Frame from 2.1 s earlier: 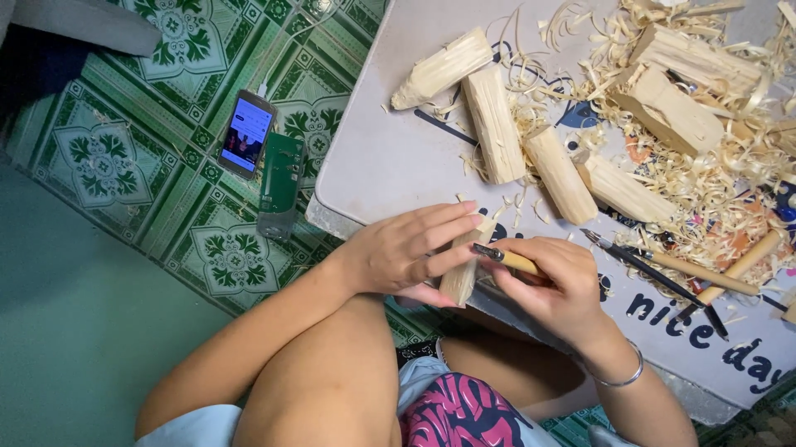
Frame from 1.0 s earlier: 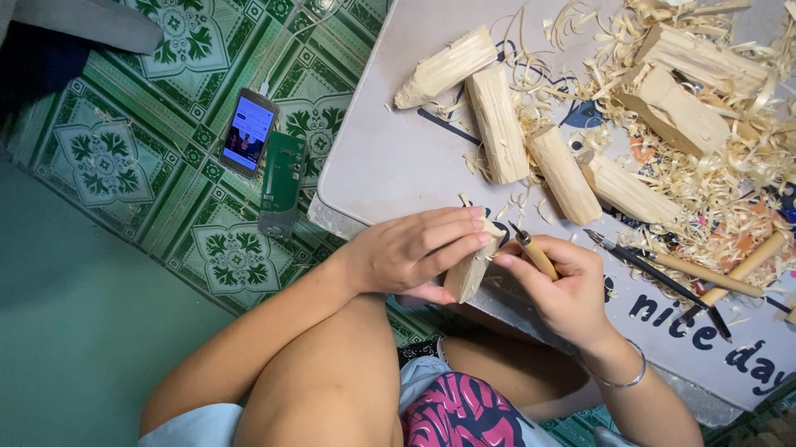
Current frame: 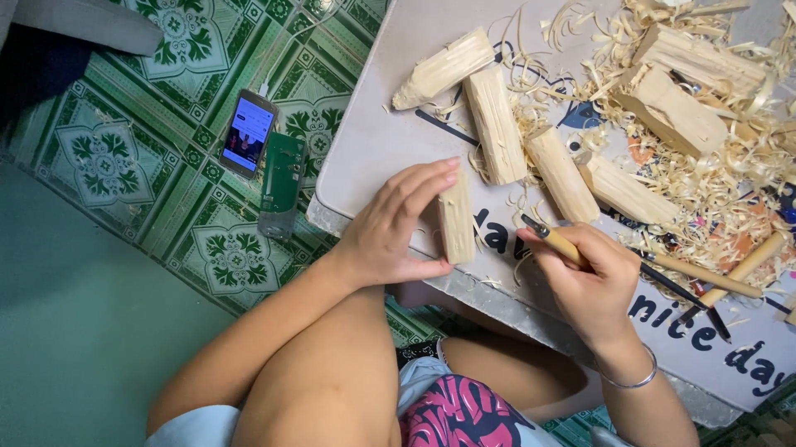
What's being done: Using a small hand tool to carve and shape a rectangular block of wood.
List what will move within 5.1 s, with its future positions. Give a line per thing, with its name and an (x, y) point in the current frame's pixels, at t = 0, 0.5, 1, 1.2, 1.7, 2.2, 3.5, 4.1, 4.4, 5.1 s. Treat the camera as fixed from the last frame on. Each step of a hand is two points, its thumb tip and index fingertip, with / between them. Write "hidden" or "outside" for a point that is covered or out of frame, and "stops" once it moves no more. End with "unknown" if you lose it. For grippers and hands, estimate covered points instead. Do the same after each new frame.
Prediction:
rectangular pale wood block: (455, 216) (447, 216) (464, 218) (466, 220) (456, 227) (482, 205) (479, 206) (478, 211) (482, 209) (482, 200)
wooden-handled carving gouge: (558, 243) (549, 250) (503, 236) (513, 233) (502, 236) (515, 234) (515, 229) (535, 227) (544, 224) (533, 262)
left hand: (457, 253)/(459, 179) (452, 259)/(440, 166) (459, 261)/(454, 178) (457, 260)/(462, 186) (463, 261)/(453, 185) (455, 226)/(435, 204) (452, 226)/(455, 212) (452, 230)/(439, 187) (450, 218)/(457, 188) (443, 208)/(456, 171)
right hand: (525, 230)/(534, 238) (525, 244)/(523, 227) (512, 248)/(512, 227) (519, 245)/(518, 220) (510, 250)/(509, 228) (519, 246)/(516, 222) (520, 241)/(519, 216) (543, 239)/(539, 214) (551, 235)/(547, 210) (521, 242)/(522, 234)

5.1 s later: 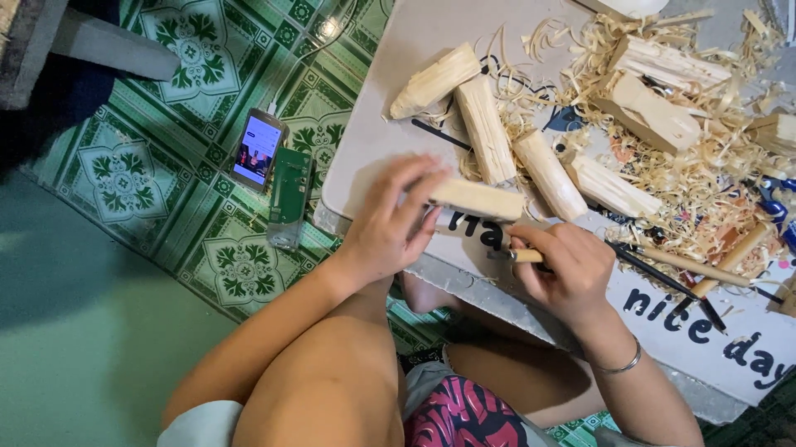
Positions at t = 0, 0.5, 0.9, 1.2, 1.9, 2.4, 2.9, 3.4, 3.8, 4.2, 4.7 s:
rectangular pale wood block: (475, 199) (464, 216) (470, 211) (466, 215) stops
wooden-handled carving gouge: (526, 256) (531, 277) (514, 264) (507, 261) (512, 265) (523, 244) (534, 238) (610, 17) (595, 17) stops
left hand: (439, 208)/(449, 171) (429, 207)/(450, 178) (431, 205)/(450, 175) (428, 206)/(450, 177) (425, 208)/(451, 179) (447, 228)/(452, 189) (452, 232)/(452, 198) stops
right hand: (514, 238)/(514, 230) (520, 269)/(525, 261) (493, 265)/(506, 229) (485, 259)/(500, 218) (506, 247)/(496, 234) (526, 250)/(523, 229) (545, 241)/(525, 221) (626, 36)/(649, 38) (608, 38)/outside (611, 37)/(627, 7) (609, 36)/outside

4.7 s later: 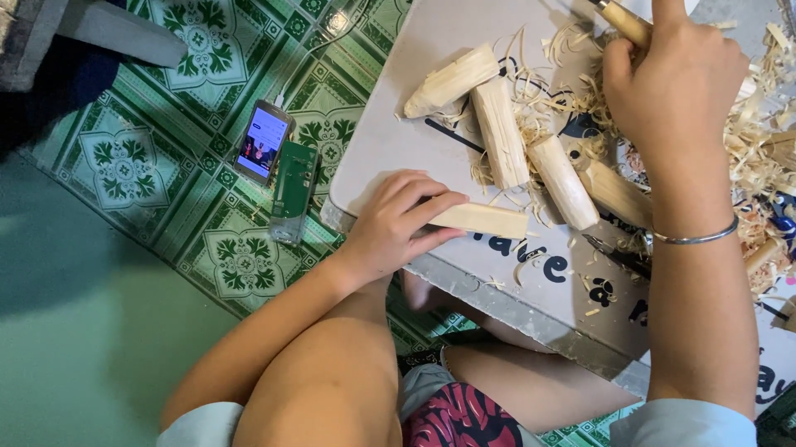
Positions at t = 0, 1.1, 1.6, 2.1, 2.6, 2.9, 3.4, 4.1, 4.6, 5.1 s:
rectangular pale wood block: (478, 220) (477, 219) (484, 231) (484, 233) (487, 231) (487, 232) (487, 232) (493, 235) stops
wooden-handled carving gouge: (624, 22) (624, 23) (662, 31) (546, 262) (570, 271) (575, 271) (561, 264) (586, 275) (581, 269) (579, 271)
right hand: (632, 43)/(652, 5) (630, 48)/(655, 8) (615, 35)/(682, 21) (547, 267)/(534, 236) (573, 272)/(544, 247) (590, 271)/(551, 247) (562, 264)/(535, 245) (601, 273)/(561, 250) (595, 260)/(553, 244) (581, 269)/(556, 246)

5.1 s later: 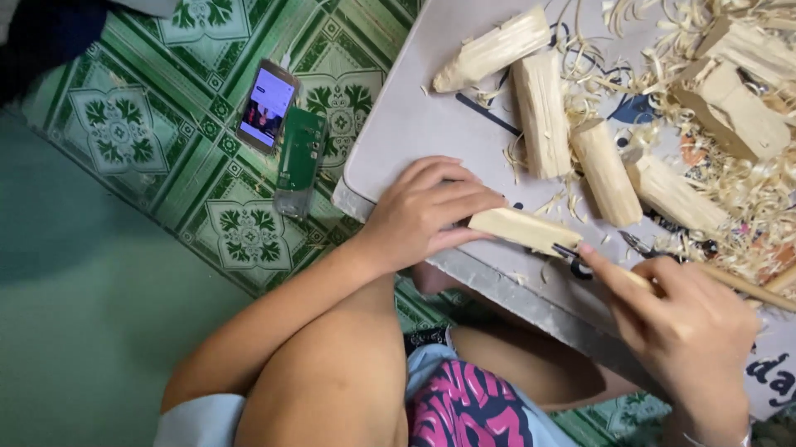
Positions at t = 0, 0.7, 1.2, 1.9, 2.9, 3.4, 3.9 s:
wooden-handled carving gouge: (612, 271) (615, 269) (610, 259) (625, 277) (630, 278) (619, 270) (620, 274)
right hand: (614, 268)/(589, 243) (640, 263)/(589, 242) (611, 258)/(582, 237) (626, 269)/(596, 250) (634, 270)/(603, 252) (628, 263)/(593, 244) (621, 276)/(616, 257)

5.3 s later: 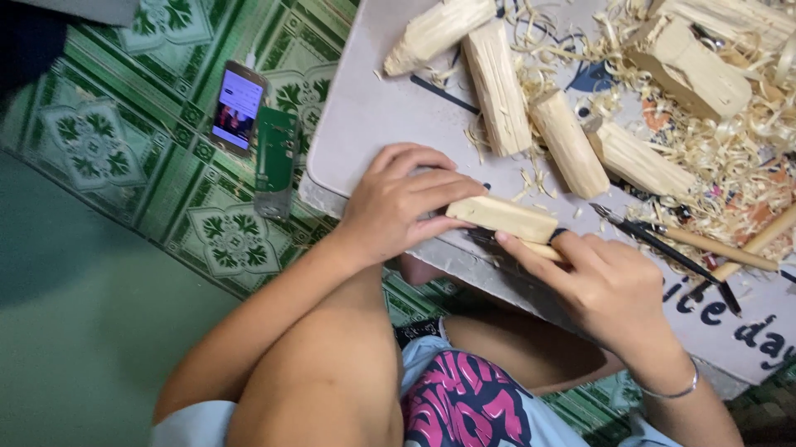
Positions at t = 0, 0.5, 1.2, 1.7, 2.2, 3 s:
rectangular pale wood block: (500, 219) (496, 216) (496, 215) (498, 220) (499, 216) (492, 193)
wooden-handled carving gouge: (530, 248) (593, 258) (575, 248) (591, 255) (587, 248) (589, 224)
left hand: (470, 224)/(481, 190) (466, 223)/(475, 189) (469, 221)/(477, 188) (472, 225)/(479, 192) (473, 223)/(478, 190) (443, 198)/(471, 171)
right hand: (544, 246)/(502, 234) (602, 258)/(573, 237) (581, 251)/(555, 231) (614, 256)/(572, 237) (600, 253)/(568, 231) (585, 219)/(579, 208)

